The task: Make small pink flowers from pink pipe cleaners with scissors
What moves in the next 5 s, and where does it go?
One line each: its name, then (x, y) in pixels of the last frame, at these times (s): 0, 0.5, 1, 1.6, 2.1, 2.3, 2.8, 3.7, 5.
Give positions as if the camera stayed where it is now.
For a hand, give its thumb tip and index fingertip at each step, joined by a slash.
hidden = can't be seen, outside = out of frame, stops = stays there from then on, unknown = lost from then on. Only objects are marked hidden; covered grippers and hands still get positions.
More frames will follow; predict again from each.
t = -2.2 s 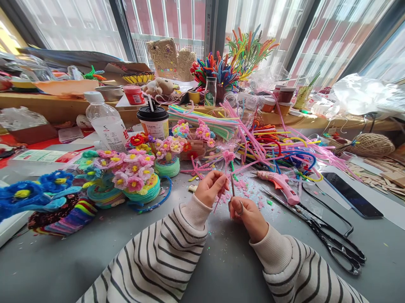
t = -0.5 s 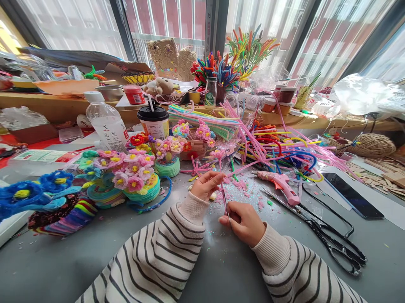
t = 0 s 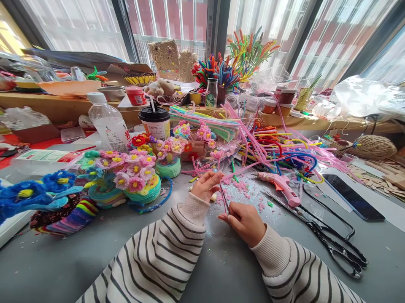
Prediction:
right hand: (221, 213)/(237, 221) (218, 219)/(234, 224) (221, 221)/(230, 227) (224, 219)/(225, 230) (220, 215)/(231, 227) (220, 213)/(233, 225) (221, 215)/(237, 224) (221, 213)/(237, 222) (216, 227)/(228, 230)

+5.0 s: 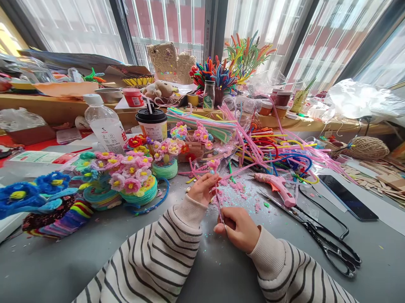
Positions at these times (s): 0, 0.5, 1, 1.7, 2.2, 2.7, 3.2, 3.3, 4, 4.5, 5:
small metal scissors: (220, 210) (220, 205) (223, 208) (220, 206) (223, 207) (221, 209) (222, 207) (222, 207) (222, 206) (221, 206) (229, 199)
pink pipe cleaner flower with stem: (215, 163) (207, 162) (209, 160) (212, 163) (212, 165) (216, 167) (211, 166) (211, 166) (214, 168) (213, 167) (204, 164)
left hand: (218, 176)/(215, 179) (213, 173)/(213, 173) (214, 173)/(213, 175) (216, 176)/(215, 177) (216, 175)/(214, 176) (219, 178)/(219, 180) (217, 177)/(214, 180) (216, 176)/(213, 181) (220, 178)/(216, 182) (217, 177)/(214, 181) (211, 172)/(209, 176)
right hand: (212, 228)/(224, 231) (215, 218)/(230, 228) (214, 224)/(229, 228) (217, 217)/(232, 226) (214, 221)/(229, 230) (213, 221)/(231, 228) (216, 216)/(231, 228) (217, 215)/(231, 228) (215, 220)/(227, 230) (215, 217)/(230, 230) (231, 206)/(231, 226)

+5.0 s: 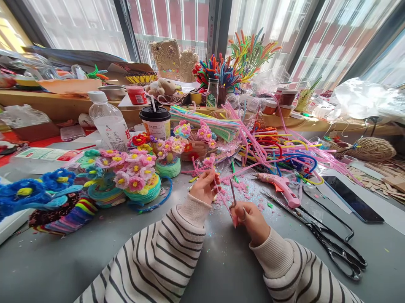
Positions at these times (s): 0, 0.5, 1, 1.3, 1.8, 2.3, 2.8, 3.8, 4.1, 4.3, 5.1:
small metal scissors: (234, 199) (249, 194) (245, 194) (241, 191) (240, 195) (244, 192) (244, 192) (234, 202) (237, 199) stops
pink pipe cleaner flower with stem: (208, 162) (204, 163) (205, 162) (207, 160) (211, 157) (220, 152) (230, 149) (227, 148) (229, 149) (229, 150) (224, 149)
left hand: (215, 171)/(213, 175) (211, 169)/(212, 173) (213, 170)/(212, 171) (216, 171)/(214, 172) (221, 175)/(220, 173) (233, 187)/(233, 180) (234, 190)/(234, 183) (234, 190)/(233, 174) (235, 191)/(235, 175) (235, 191)/(235, 176) (236, 188)/(228, 186)
right hand: (236, 206)/(235, 226) (258, 183)/(248, 206) (250, 187)/(246, 210) (239, 195)/(239, 212) (228, 204)/(228, 210) (233, 196)/(231, 203) (235, 195)/(232, 202) (229, 211)/(227, 217) (233, 210)/(235, 220) (231, 213)/(236, 221) (227, 207)/(244, 215)

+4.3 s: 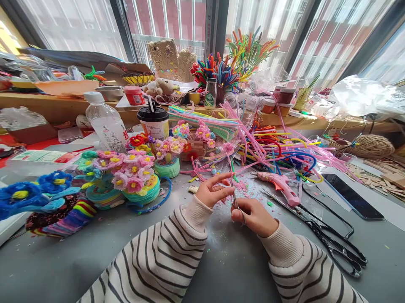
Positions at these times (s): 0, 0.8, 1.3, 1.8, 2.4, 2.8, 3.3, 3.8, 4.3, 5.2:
pink pipe cleaner flower with stem: (228, 149) (223, 149) (230, 151) (244, 154) (230, 148) (228, 150) (233, 152) (225, 150) (229, 153) (244, 149)
left hand: (234, 190)/(234, 175) (235, 188)/(228, 186) (235, 187)/(230, 190) (237, 189)/(231, 192) (237, 189)/(231, 192) (239, 192)/(232, 194) (237, 188)/(231, 191) (235, 187)/(229, 190) (234, 187)/(230, 190) (238, 187)/(235, 192)
right hand: (231, 212)/(236, 221) (226, 206)/(244, 214) (228, 207)/(238, 217) (235, 210)/(230, 216) (226, 206)/(238, 215) (229, 207)/(232, 217) (233, 208)/(232, 218) (226, 207)/(236, 219) (232, 203)/(234, 217) (231, 202)/(235, 215)

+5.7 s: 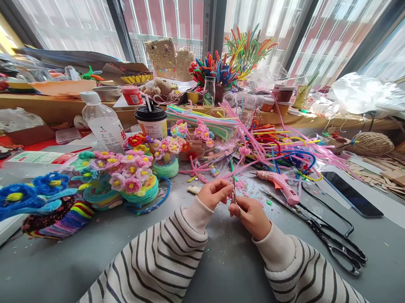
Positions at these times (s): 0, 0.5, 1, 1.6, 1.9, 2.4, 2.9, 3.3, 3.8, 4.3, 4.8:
small metal scissors: (235, 195) (235, 195) (240, 191) (240, 190) (241, 190) (260, 189) (266, 185) (266, 183) (249, 187) (239, 193) (237, 192)
pink pipe cleaner flower with stem: (244, 151) (214, 135) (174, 195) (219, 219) (222, 209) (212, 224) (218, 221) (231, 221) (227, 200) (227, 203) (225, 200)
left hand: (235, 187)/(232, 192) (228, 180)/(227, 182) (227, 178)/(225, 177) (217, 177)/(222, 164) (218, 177)/(219, 161) (239, 192)/(227, 182) (244, 204)/(239, 199) (242, 209)/(243, 213) (233, 189)/(231, 186) (235, 192)/(230, 192) (233, 187)/(230, 189)
right hand: (228, 205)/(234, 217) (230, 206)/(230, 218) (233, 198)/(233, 214) (232, 196)/(232, 211) (234, 195)/(232, 210) (243, 190)/(240, 191) (248, 186)/(250, 193) (253, 179)/(252, 189) (237, 195)/(233, 193) (235, 204)/(234, 214) (235, 206)/(230, 213)

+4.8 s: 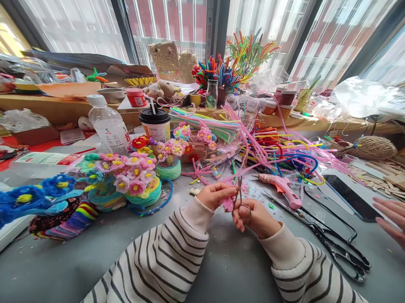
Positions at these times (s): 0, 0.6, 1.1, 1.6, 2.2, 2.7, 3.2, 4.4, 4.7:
small metal scissors: (240, 195) (244, 194) (238, 200) (240, 203) (241, 198) (239, 197) (238, 201) (239, 207) (238, 206)
left hand: (236, 190)/(234, 192) (230, 183)/(228, 183) (235, 188)/(231, 183) (235, 194)/(227, 187) (235, 189)/(235, 192) (237, 194)/(238, 200) (239, 196)/(234, 202) (238, 192)/(234, 201) (235, 189)/(235, 197)
right hand: (238, 209)/(233, 217) (236, 201)/(235, 209) (237, 213)/(234, 223) (240, 221)/(233, 227) (234, 207)/(243, 221) (240, 212)/(231, 224) (237, 214)/(234, 227) (235, 215)/(235, 227) (239, 217)/(231, 228)

